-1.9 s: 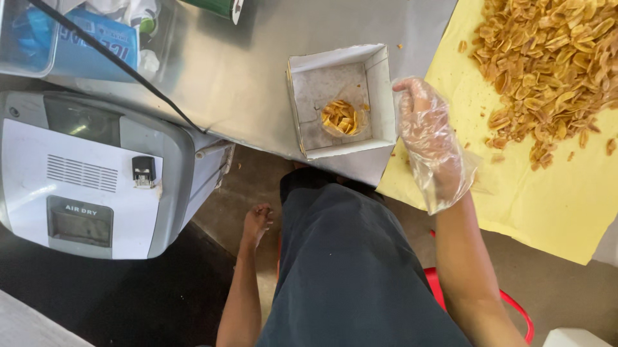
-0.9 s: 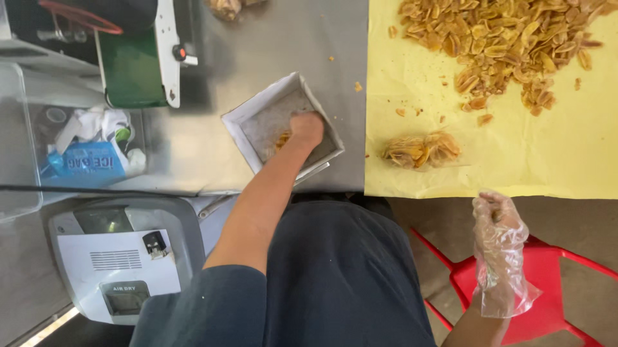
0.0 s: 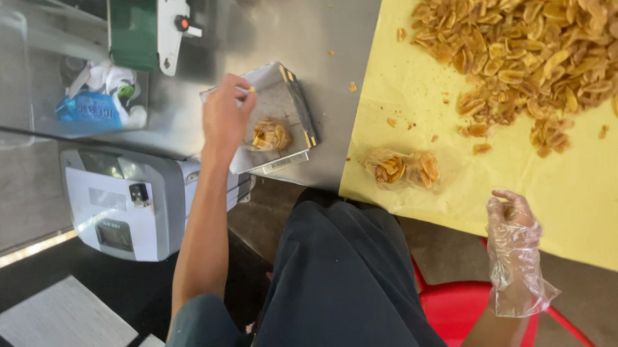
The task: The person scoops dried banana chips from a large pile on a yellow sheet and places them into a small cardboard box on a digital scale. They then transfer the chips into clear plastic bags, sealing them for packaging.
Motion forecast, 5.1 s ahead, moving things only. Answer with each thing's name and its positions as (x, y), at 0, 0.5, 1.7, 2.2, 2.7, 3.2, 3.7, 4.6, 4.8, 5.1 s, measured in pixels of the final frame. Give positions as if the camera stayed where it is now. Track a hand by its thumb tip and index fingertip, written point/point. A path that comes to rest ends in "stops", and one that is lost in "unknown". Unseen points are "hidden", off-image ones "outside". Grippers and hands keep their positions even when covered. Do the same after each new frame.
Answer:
clear bag of banana chips: (270, 135) (270, 135) (225, 150) (227, 140) (188, 93) outside outside outside outside hidden
clear bag of banana chips: (387, 168) (387, 168) (387, 168) (387, 168) (387, 168) (387, 168) (387, 168) (315, 143) (245, 118) (226, 133)
left hand: (254, 99)/(247, 92) (195, 169)/(181, 151) (211, 181)/(211, 158) (214, 174)/(219, 153) (168, 76)/(161, 70) outside outside (284, 156)/(301, 127) (208, 147)/(218, 111) (197, 147)/(220, 130)
right hand: (491, 201)/(494, 193) (484, 169)/(487, 161) (467, 220)/(470, 209) (430, 226)/(436, 215) (411, 209)/(414, 201) (417, 230)/(431, 221) (455, 197)/(462, 199) (456, 196)/(481, 186) (448, 190)/(473, 178) (445, 180)/(467, 164)

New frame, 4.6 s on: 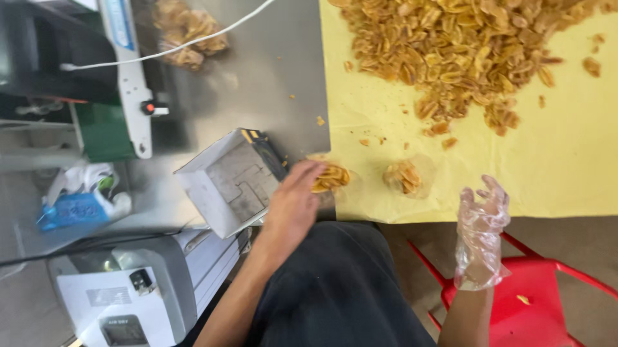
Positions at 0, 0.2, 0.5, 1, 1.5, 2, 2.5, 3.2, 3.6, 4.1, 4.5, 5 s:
clear bag of banana chips: (328, 177) (264, 171) (243, 186) (250, 196) (247, 205) stops
few banana chips: hidden hidden hidden hidden hidden (448, 120) (350, 149) (228, 207) (301, 213) (408, 180) (434, 116) hidden
left hand: (309, 198)/(319, 168) (242, 208)/(244, 174) (221, 209)/(239, 187) (230, 208)/(238, 191) (218, 261)/(215, 251) (291, 287)/(291, 285) (288, 263)/(289, 259) (292, 289)/(294, 281) (282, 272)/(287, 265) (312, 283)/(315, 279) (313, 295)/(315, 288) (287, 286)/(292, 280)
right hand: (467, 192)/(486, 178) (457, 188)/(476, 173) (452, 180)/(467, 161) (449, 168)/(462, 150) (433, 124)/(465, 102) (433, 113)/(439, 106) (337, 150)/(339, 146) (239, 211)/(243, 204) (305, 201)/(307, 196) (399, 173)/(397, 167) (430, 122)/(441, 100) (282, 193)/(284, 187)

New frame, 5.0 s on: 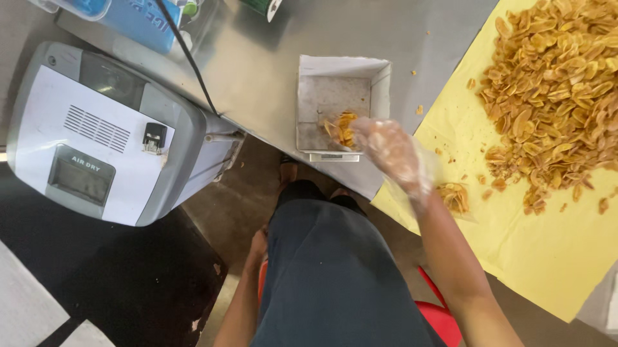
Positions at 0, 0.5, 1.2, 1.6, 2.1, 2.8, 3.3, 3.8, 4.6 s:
few banana chips: hidden hidden hidden (353, 119) (365, 129) (391, 146) (374, 139) (359, 131) hidden
left hand: (274, 220)/(277, 218) (249, 212)/(251, 210) (243, 208)/(246, 206) (240, 216)/(245, 217) (245, 193)/(239, 197) (243, 185)/(240, 183) (244, 185)/(242, 182) (244, 187)/(240, 185) (244, 191)/(238, 192)
right hand: (366, 136)/(368, 132) (340, 119)/(347, 108) (341, 127)/(342, 123) (356, 131)/(358, 117) (377, 133)/(386, 126) (404, 140)/(414, 128) (376, 136)/(367, 139) (353, 134)/(360, 116) (363, 136)/(350, 125)

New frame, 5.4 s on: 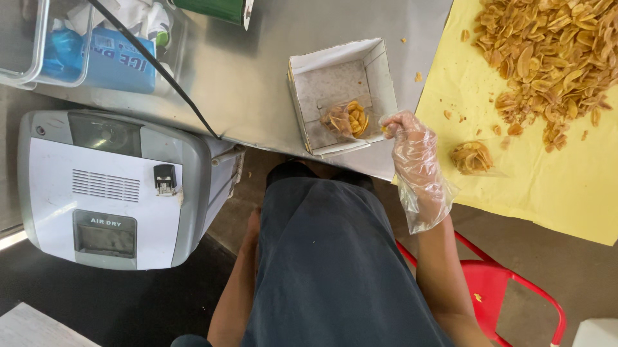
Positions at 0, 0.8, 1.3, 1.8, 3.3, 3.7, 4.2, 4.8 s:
clear bag of banana chips: (471, 157) (471, 157) (471, 157) (471, 157) (461, 166) (455, 144) (342, 118) (357, 127)
few banana chips: (384, 128) (394, 128) (403, 119) hidden hidden hidden hidden hidden
left hand: (267, 201)/(268, 206) (267, 201)/(266, 204) (267, 201)/(268, 203) (278, 165)/(280, 155) outside outside (271, 158)/(267, 141) (305, 161)/(298, 143)
right hand: (397, 125)/(386, 123) (390, 129)/(391, 113) (417, 113)/(403, 112) (555, 138)/(558, 137) (464, 175)/(476, 171) (487, 171)/(490, 164) (360, 133)/(342, 123) (387, 156)/(387, 129)

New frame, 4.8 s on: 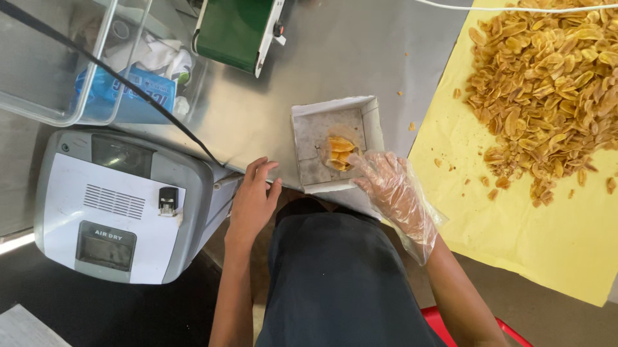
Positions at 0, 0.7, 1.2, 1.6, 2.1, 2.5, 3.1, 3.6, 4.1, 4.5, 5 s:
pinch of banana chips: hidden hidden hidden (496, 162) (466, 151) (354, 148) (337, 138) hidden hidden hidden hidden
left hand: (279, 180)/(274, 163) (287, 249)/(285, 248) (291, 259)/(289, 253) (294, 256)/(291, 255) (296, 258)/(286, 252) (292, 260)/(284, 256) (289, 262)/(291, 260) (289, 261)/(292, 259) (298, 250)/(296, 245) (334, 208)/(327, 208) (431, 216)/(418, 210)
right hand: (354, 181)/(353, 155) (483, 172)/(514, 166) (497, 155)/(507, 156) (485, 160)/(500, 154) (460, 148)/(467, 144) (351, 154)/(353, 144) (327, 141)/(320, 134) (329, 156)/(327, 151) (457, 143)/(459, 133) (480, 200)/(487, 186) (432, 205)/(427, 197)

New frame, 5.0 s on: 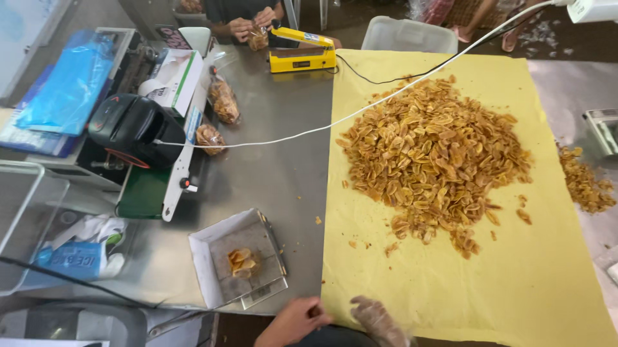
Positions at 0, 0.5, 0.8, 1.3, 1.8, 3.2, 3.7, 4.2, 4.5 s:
clear bag of banana chips: (243, 262) (243, 262) (243, 262) (243, 262) (239, 270) (240, 163) (236, 165) (236, 165) hidden
left hand: (327, 320)/(317, 319) (335, 333)/(334, 327) (336, 325)/(331, 324) (304, 299)/(299, 303) (236, 291)/(231, 278) (237, 162)/(239, 151) (239, 210)/(235, 209) outside (503, 333)/(495, 318)
right hand: (353, 313)/(349, 307) (383, 302)/(387, 292) (384, 292)/(392, 282) (386, 313)/(397, 296) (386, 311)/(396, 298) outside outside outside outside

